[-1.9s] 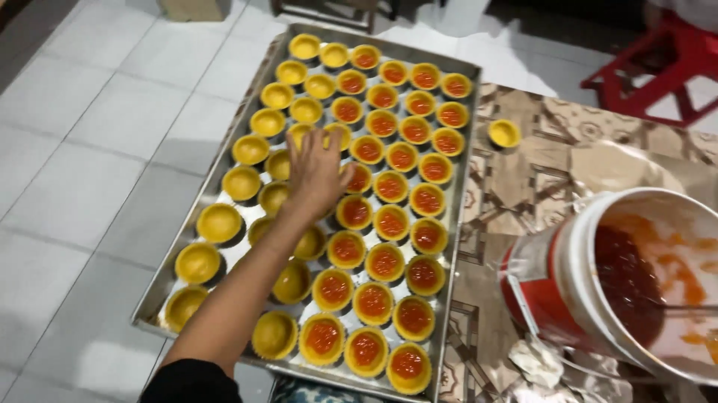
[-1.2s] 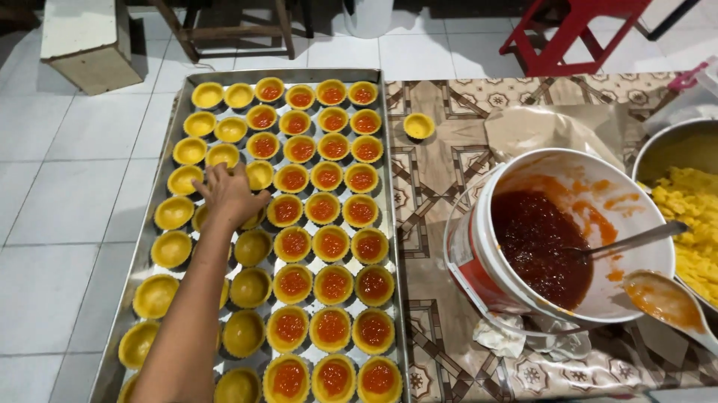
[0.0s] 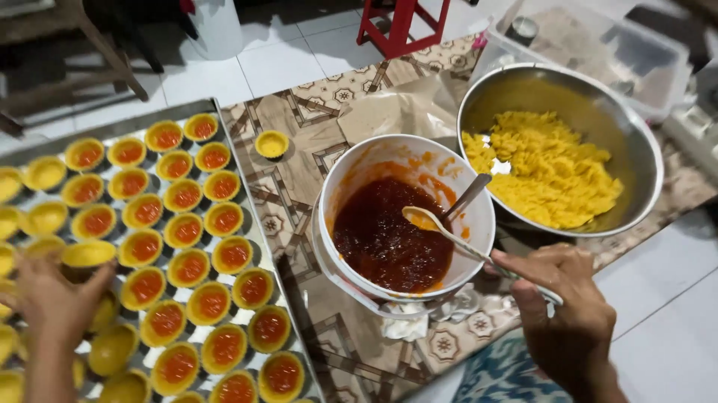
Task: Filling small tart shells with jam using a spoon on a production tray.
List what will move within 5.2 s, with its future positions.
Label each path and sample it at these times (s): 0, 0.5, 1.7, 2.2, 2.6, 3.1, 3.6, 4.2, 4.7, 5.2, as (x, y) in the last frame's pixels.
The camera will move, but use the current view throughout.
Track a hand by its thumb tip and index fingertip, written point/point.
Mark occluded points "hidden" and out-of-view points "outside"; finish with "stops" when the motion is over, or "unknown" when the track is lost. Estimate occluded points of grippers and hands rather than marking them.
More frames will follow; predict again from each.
small yellow tart shell: (88, 256) (44, 262) (227, 322) (255, 319) (266, 322) (279, 318) (313, 308) (308, 312) stops
white plastic spoon with floral handle: (477, 254) (444, 223) (371, 211) (386, 205) (388, 219) (413, 217) (473, 211) (453, 221) (433, 209) (430, 212)
left hand: (119, 263)/(70, 265) (85, 265)/(55, 243) (255, 356)/(209, 309) (288, 333)/(229, 307) (301, 338)/(236, 308) (313, 340)/(251, 303) (347, 334)/(290, 284) (342, 335)/(283, 291) stops
right hand: (525, 281)/(504, 253) (463, 247)/(458, 222) (376, 222)/(376, 224) (398, 207)/(389, 214) (397, 214)/(389, 226) (440, 176)/(428, 223) (536, 170)/(505, 191) (492, 246)/(472, 229) (450, 223)/(441, 208) (449, 214)/(438, 208)

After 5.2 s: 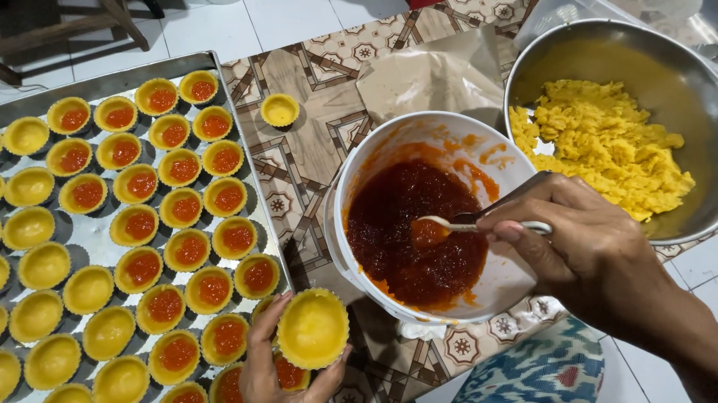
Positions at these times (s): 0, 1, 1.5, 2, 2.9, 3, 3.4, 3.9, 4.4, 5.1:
small yellow tart shell: (312, 329) (341, 328) (350, 331) (352, 336) (332, 351) (334, 349) (329, 352) (324, 359) (319, 357) (314, 372)
white plastic spoon with floral handle: (473, 227) (491, 235) (549, 239) (545, 256) (417, 402) outside (441, 388) (419, 395) (426, 397) outside
left hand: (350, 356)/(284, 300) (371, 355)/(312, 297) (382, 362)/(322, 301) (383, 373)/(327, 304) (370, 381)/(298, 322) (369, 383)/(300, 322) (365, 383)/(295, 325) (358, 391)/(293, 330) (353, 390)/(286, 327) (348, 402)/(283, 343)
right hand: (500, 234)/(484, 222) (567, 186)/(530, 226) (695, 224)/(621, 224) (614, 263)/(639, 265) outside outside outside outside outside outside

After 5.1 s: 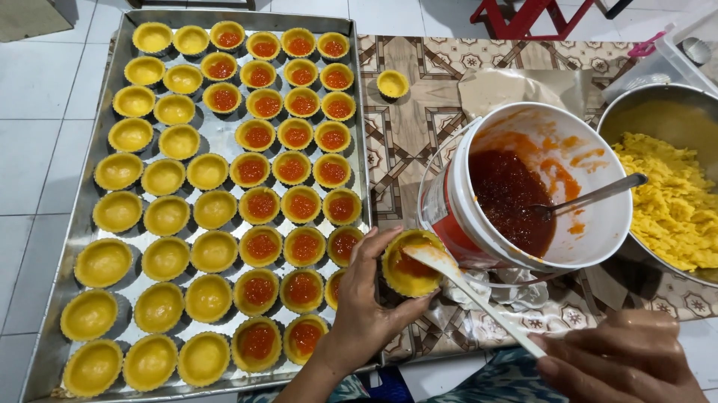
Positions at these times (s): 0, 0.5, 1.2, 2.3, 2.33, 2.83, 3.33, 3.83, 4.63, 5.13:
small yellow tart shell: (413, 263) (409, 263) (412, 263) (407, 253) (407, 254) (420, 256) (434, 255) (431, 258) (432, 263) (429, 268)
white plastic spoon with floral handle: (489, 310) (506, 312) (491, 311) (638, 263) (649, 259) (647, 268) (571, 301) (517, 308) (499, 311) (525, 308)
left hand: (431, 295)/(397, 233) (429, 297)/(392, 231) (427, 295)/(392, 230) (426, 283)/(392, 224) (425, 284)/(392, 224) (438, 289)/(409, 229) (455, 292)/(422, 227) (450, 293)/(417, 228) (450, 298)/(419, 232) (445, 301)/(415, 236)
right hand: (560, 385)/(537, 347) (577, 387)/(579, 353) outside/(549, 355) (622, 327)/(598, 329) (632, 320)/(605, 319) outside/(702, 293) outside/(670, 346) (602, 365)/(560, 337) outside/(560, 352) (632, 384)/(617, 342)

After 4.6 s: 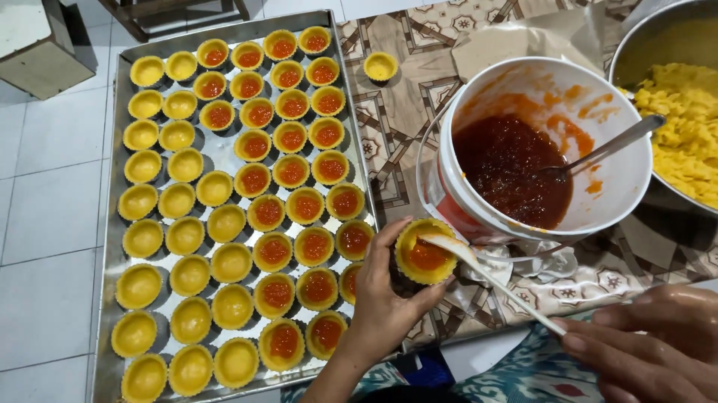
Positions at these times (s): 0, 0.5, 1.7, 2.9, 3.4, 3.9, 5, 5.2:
small yellow tart shell: (426, 251) (424, 255) (423, 261) (410, 263) (412, 264) (406, 261) (412, 263) (416, 261)
white plastic spoon with floral handle: (505, 291) (536, 283) (541, 296) (526, 288) (507, 291) (533, 288) stops
left hand: (449, 284)/(409, 220) (445, 288)/(405, 225) (449, 297)/(402, 230) (433, 295)/(391, 232) (434, 297)/(394, 233) (430, 296)/(386, 232) (436, 296)/(393, 232) (439, 293)/(399, 230)
right hand: (608, 384)/(572, 328) (662, 355)/(640, 311) (627, 336)/(627, 320) (603, 367)/(613, 315) (645, 351)/(601, 322) (614, 347)/(637, 316) (614, 361)/(627, 311) (681, 344)/(620, 315)

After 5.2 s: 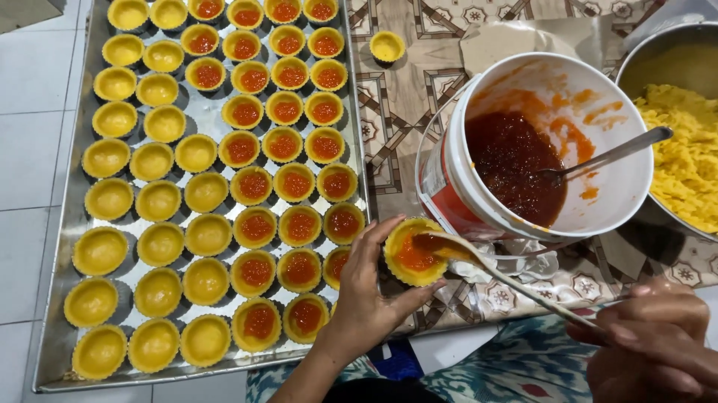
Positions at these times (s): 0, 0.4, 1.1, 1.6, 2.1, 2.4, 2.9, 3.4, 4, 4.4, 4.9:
small yellow tart shell: (416, 252) (430, 252) (416, 244) (410, 241) (424, 237) (422, 230) (386, 235) (338, 281) (420, 222) (430, 215) (437, 225)
white plastic spoon with floral handle: (530, 294) (542, 299) (506, 288) (483, 286) (558, 272) (638, 207) (532, 125) (501, 135) (519, 144) (590, 155) (622, 227)
left hand: (437, 287)/(401, 219) (446, 289)/(410, 220) (439, 281)/(402, 216) (431, 273)/(390, 217) (443, 270)/(402, 213) (433, 263)/(397, 206) (399, 273)/(356, 215) (298, 242)/(317, 241) (427, 259)/(384, 204) (439, 255)/(394, 196) (444, 261)/(412, 200)
right hand: (676, 355)/(612, 322) (655, 351)/(608, 314) (622, 329)/(576, 315) (579, 339)/(560, 319) (613, 350)/(627, 306) outside/(683, 254) (554, 131)/(536, 125) (510, 128)/(495, 144) (560, 120)/(519, 140) (690, 130)/(624, 146) outside

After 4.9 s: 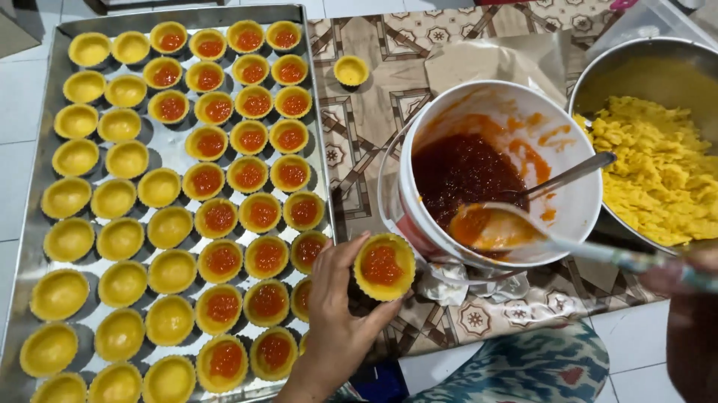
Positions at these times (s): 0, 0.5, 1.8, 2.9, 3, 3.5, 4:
small yellow tart shell: (384, 266) (378, 284) (396, 305) stops
white plastic spoon with floral handle: (583, 250) (475, 318) (485, 316) (468, 312) (469, 312) (473, 311) (486, 323)
metal spoon: hidden hidden (544, 180) (535, 157) (525, 183) (498, 179) (425, 193)
left hand: (402, 296)/(365, 236) (406, 310)/(359, 253) (516, 192)/(526, 175) (552, 183)/(531, 183) (531, 183)/(515, 190) (516, 192)/(491, 195) (379, 227)/(383, 236)
right hand: outside/(689, 265) (605, 372)/(539, 339) (561, 344)/(530, 350) (537, 326)/(505, 316) (538, 327)/(507, 317) (538, 324)/(509, 316) (560, 347)/(531, 333)

